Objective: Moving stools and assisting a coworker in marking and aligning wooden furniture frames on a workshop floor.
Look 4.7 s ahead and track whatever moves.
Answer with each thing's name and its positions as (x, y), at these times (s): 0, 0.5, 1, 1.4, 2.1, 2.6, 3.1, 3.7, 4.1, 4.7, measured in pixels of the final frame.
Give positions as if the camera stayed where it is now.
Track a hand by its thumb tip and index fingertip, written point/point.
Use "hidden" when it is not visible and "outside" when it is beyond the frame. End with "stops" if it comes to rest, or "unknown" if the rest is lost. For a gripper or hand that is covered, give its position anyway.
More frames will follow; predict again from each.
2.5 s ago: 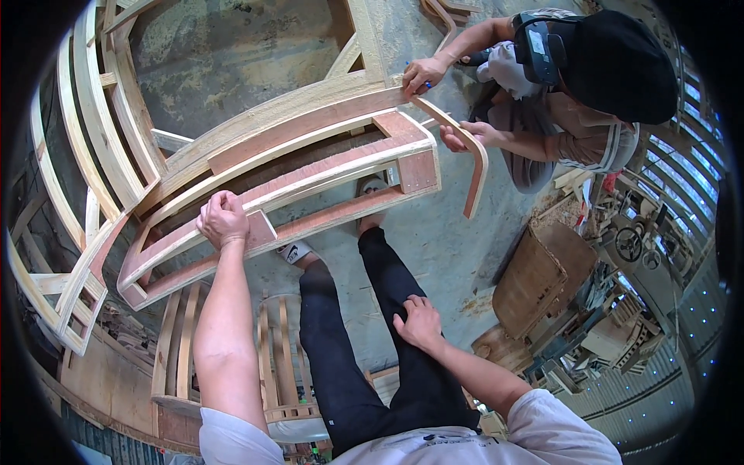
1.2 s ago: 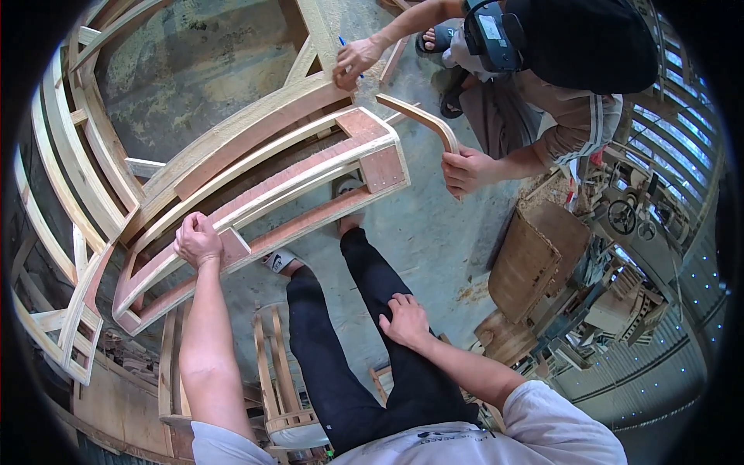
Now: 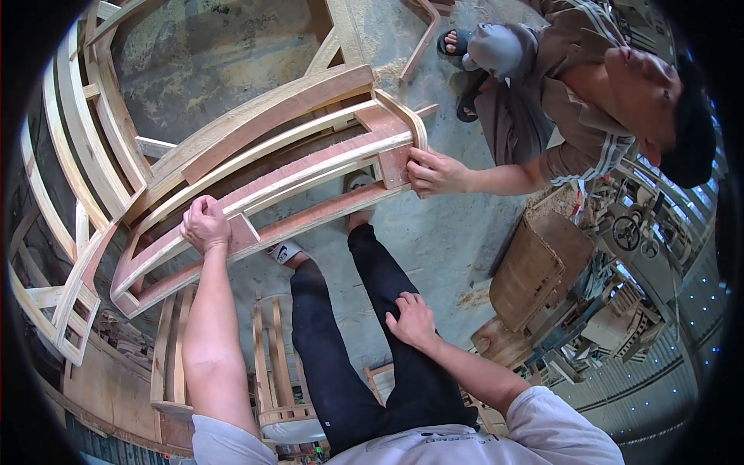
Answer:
L-shaped bent plywood piece: (416, 126) (416, 126) (416, 126) (416, 126) (416, 126) (416, 126) (416, 126) (416, 126) (412, 141) (412, 134)
left hand: (210, 197)/(208, 200) (210, 196)/(209, 198) (209, 197)/(208, 200) (208, 198)/(207, 201) (214, 196)/(213, 198) (211, 196)/(209, 198) (202, 196)/(200, 199) (200, 197)/(195, 199) (191, 200)/(188, 201) (204, 198)/(203, 202)
right hand: (392, 315)/(401, 302) (392, 315)/(401, 302) (393, 315)/(402, 303) (395, 315)/(404, 303) (393, 313)/(402, 301) (390, 316)/(400, 303) (396, 286)/(398, 278) (398, 206)/(401, 194) (409, 201)/(407, 186) (427, 188)/(419, 184)

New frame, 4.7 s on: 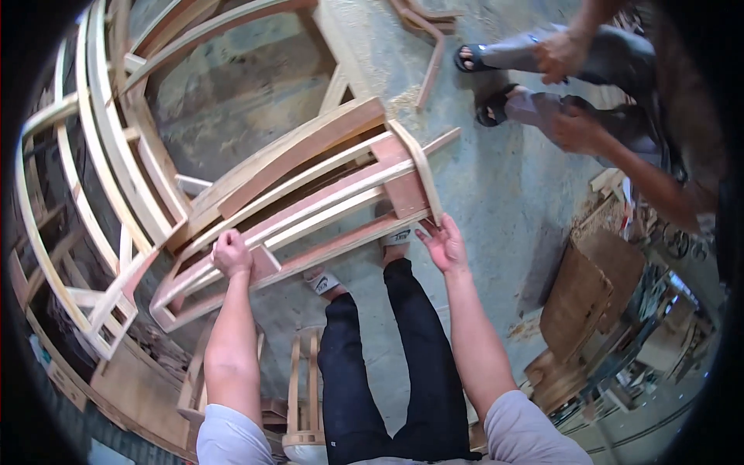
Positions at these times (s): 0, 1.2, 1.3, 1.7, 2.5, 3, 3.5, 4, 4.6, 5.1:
L-shaped bent plywood piece: (418, 160) (409, 147) (409, 145) (416, 140) (407, 142) (414, 139) (409, 141) (428, 137) (431, 123) (419, 132)
left hand: (233, 231)/(234, 235) (243, 232)/(242, 232) (242, 232)/(240, 233) (350, 324)/(344, 321) (480, 444)/(478, 436) (387, 379)/(384, 378) (276, 240)/(254, 229) (278, 239)/(257, 228) (273, 236)/(254, 228) (272, 235)/(254, 227)
right hand: (446, 215)/(439, 212) (417, 151)/(424, 141) (414, 148)/(423, 140) (418, 148)/(428, 142) (410, 146)/(420, 140) (414, 139)/(423, 133) (413, 141)/(422, 134) (425, 135)/(434, 126) (416, 126)/(420, 117) (415, 131)/(421, 122)

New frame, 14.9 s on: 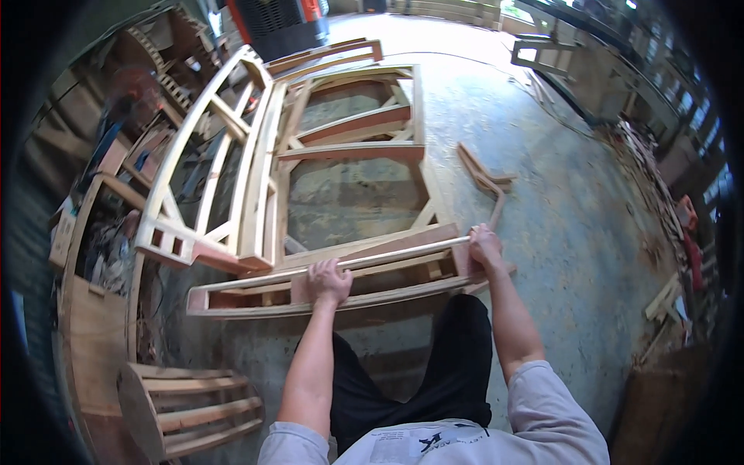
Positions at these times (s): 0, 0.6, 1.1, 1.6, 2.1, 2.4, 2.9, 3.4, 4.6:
L-shaped bent plywood piece: (477, 242) (485, 239) (477, 243) (478, 240) (478, 240) (477, 240) (476, 239) (489, 251) (488, 251)
left hand: (347, 271)/(337, 261) (356, 266)/(347, 257) (349, 272)/(341, 262) (350, 269)/(340, 259) (351, 270)/(342, 260) (350, 270)/(341, 260) (349, 269)/(340, 259) (350, 269)/(340, 260) (314, 335)/(314, 332)
right hand: (474, 230)/(480, 232) (482, 232)/(485, 234) (478, 233)/(484, 235) (477, 231)/(485, 232) (479, 231)/(487, 233) (478, 232)/(485, 233) (478, 231)/(486, 232) (483, 228)/(488, 231) (505, 264)/(498, 264)

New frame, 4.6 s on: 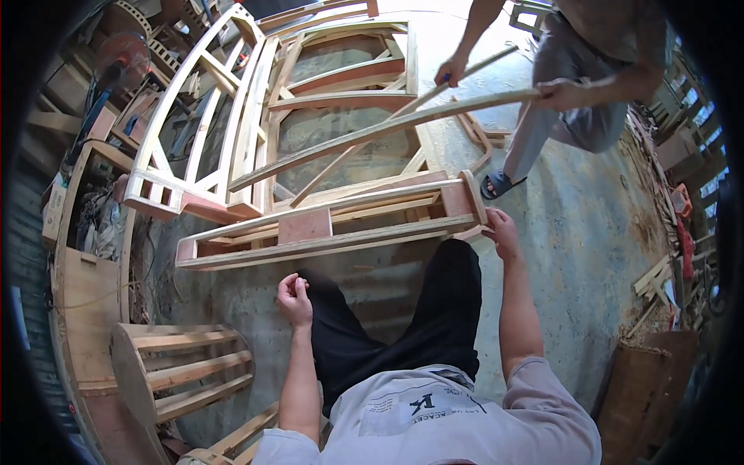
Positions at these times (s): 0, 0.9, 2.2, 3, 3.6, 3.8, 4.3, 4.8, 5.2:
long curved plywood strip: (389, 126) (389, 126) (245, 263) (272, 254) (333, 241) (343, 238) (352, 237) stops
left hand: (298, 278)/(298, 275) (293, 273)/(284, 269) (250, 264)/(260, 262) (260, 257)/(264, 257) (253, 259)/(259, 256) stops
right hand: (491, 210)/(485, 210) (490, 211)/(484, 212) (500, 224)/(496, 214) (499, 227)/(492, 218) (492, 230)/(487, 220) (495, 227)/(484, 218) (492, 228)/(483, 218) (492, 232)/(487, 222) (493, 236)/(488, 226)

